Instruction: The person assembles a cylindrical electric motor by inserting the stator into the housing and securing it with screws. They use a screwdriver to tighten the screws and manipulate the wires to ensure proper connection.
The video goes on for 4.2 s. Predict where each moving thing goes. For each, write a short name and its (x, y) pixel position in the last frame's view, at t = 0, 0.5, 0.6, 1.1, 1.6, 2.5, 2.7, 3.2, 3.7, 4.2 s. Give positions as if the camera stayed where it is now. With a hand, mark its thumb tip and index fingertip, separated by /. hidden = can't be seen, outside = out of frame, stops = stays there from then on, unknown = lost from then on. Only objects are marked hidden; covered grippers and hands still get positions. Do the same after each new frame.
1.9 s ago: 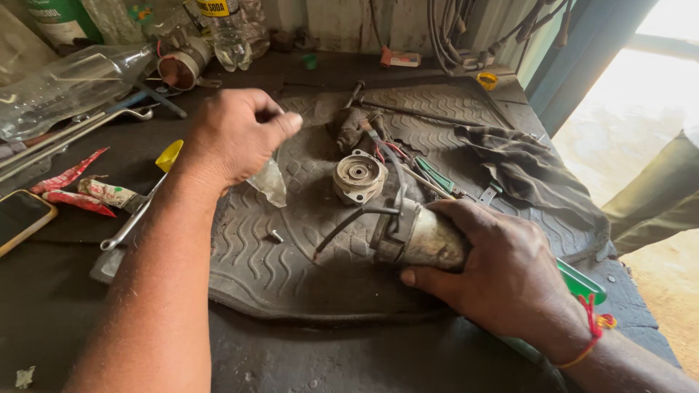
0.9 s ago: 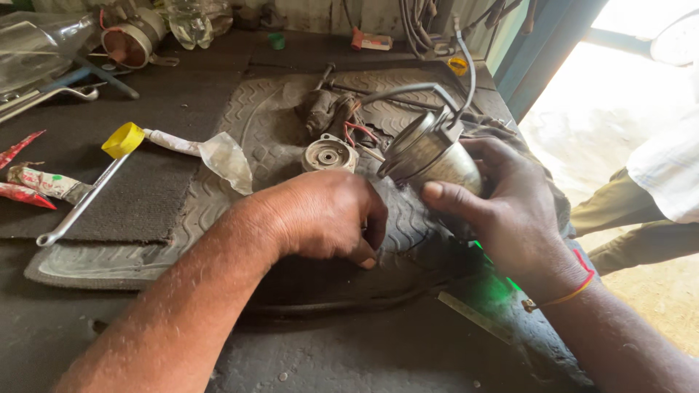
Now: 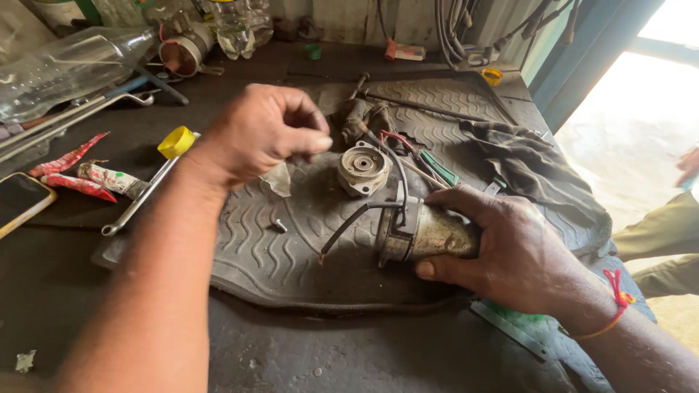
cylindrical metal motor with wires: (426, 231) (420, 227) (424, 227) (439, 226) stops
small silver screw: (280, 226) (280, 226) (280, 226) hidden hidden (416, 142) (408, 149) (401, 153) (403, 150) (402, 145)
left hand: (325, 143)/(324, 137) (326, 118)/(330, 98) (307, 103)/(311, 92) (271, 79)/(275, 72) (279, 79)/(281, 75) (385, 149)/(396, 143) (388, 152)/(398, 146) (393, 153)/(399, 148) (398, 150)/(402, 144) (390, 135)/(396, 130)
right hand: (417, 268)/(435, 205) (413, 244)/(426, 193) (416, 242)/(425, 194) (281, 238)/(288, 240) (278, 250)/(285, 242) (439, 142)/(432, 135) (424, 153)/(416, 145) (413, 162)/(407, 155) (409, 159)/(409, 153) (413, 152)/(407, 142)

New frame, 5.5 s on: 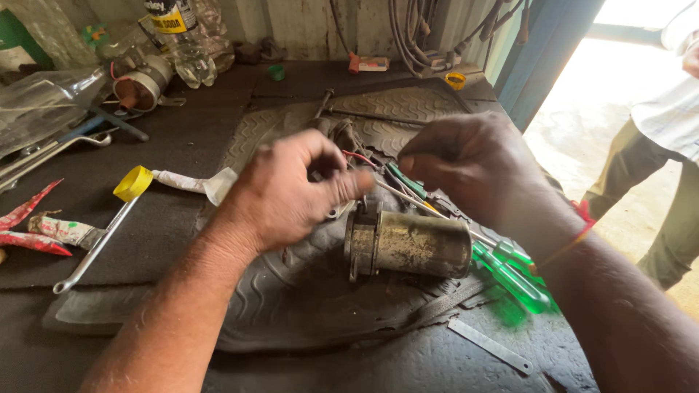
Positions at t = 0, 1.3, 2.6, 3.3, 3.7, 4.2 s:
cylindrical metal motor with wires: (408, 243) (413, 255) (409, 259) (411, 256) (413, 261) (413, 263)
long green-handled screwdriver: (486, 240) (486, 240) (486, 240) (486, 240) (488, 245) (518, 237)
left hand: (373, 185)/(345, 177) (363, 269)/(373, 211) (371, 266)/(375, 210) (374, 272)/(385, 221) (372, 278)/(385, 229) (381, 279)/(385, 229)
right hand: (404, 169)/(401, 163) (401, 231)/(392, 225) (389, 222)/(396, 215) (483, 267)/(498, 252) (490, 278)/(493, 253) (539, 261)/(536, 252)

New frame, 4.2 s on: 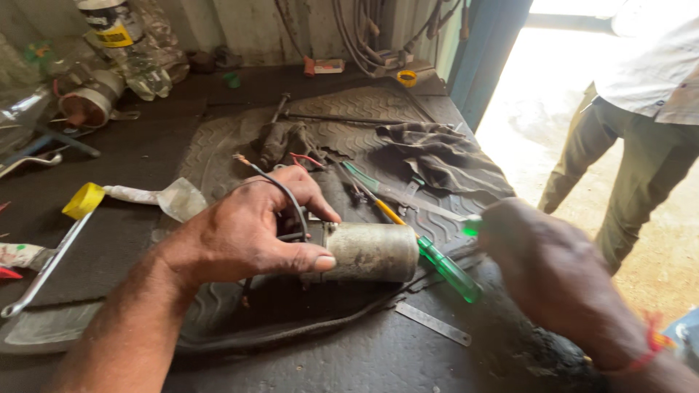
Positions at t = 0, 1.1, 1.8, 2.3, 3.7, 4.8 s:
long green-handled screwdriver: (464, 221) (499, 258) (498, 251) (501, 243) (499, 232) (499, 235)
left hand: (329, 270)/(334, 222) (332, 278)/(333, 226) (333, 277)/(336, 226) (326, 289)/(333, 227) (332, 297)/(332, 235) (333, 302)/(333, 236)
right hand: (488, 241)/(486, 233) (542, 277)/(548, 259) (537, 268)/(551, 246) (570, 271)/(571, 235) (552, 245)/(552, 219) (549, 248)/(544, 228)

